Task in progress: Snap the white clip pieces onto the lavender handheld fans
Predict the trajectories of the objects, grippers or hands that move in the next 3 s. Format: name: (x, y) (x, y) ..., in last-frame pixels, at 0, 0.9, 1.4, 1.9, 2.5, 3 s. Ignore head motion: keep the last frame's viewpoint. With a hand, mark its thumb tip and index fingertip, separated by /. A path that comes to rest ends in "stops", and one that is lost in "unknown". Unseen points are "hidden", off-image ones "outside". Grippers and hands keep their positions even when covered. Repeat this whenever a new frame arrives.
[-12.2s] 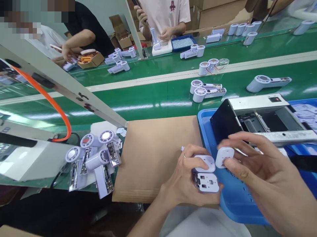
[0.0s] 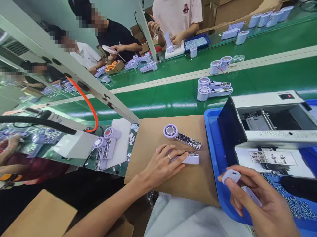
lavender handheld fan: (181, 137) (191, 143) (187, 159) (189, 156) (189, 149) (191, 149)
lavender handheld fan: (185, 158) (191, 158) (194, 172) (194, 171) (194, 167) (198, 170)
white clip piece: (231, 176) (225, 164) (191, 154) (196, 154) (197, 148) (198, 149)
white clip piece: (252, 196) (254, 183) (211, 153) (203, 157) (192, 162) (201, 163)
left hand: (180, 163)/(188, 156) (198, 171)/(192, 130) (204, 180)/(187, 148) (215, 176)/(194, 156) (221, 198)/(197, 156) (225, 211)/(193, 152)
right hand: (223, 172)/(230, 169) (221, 158)/(216, 155) (183, 147)/(192, 152) unknown

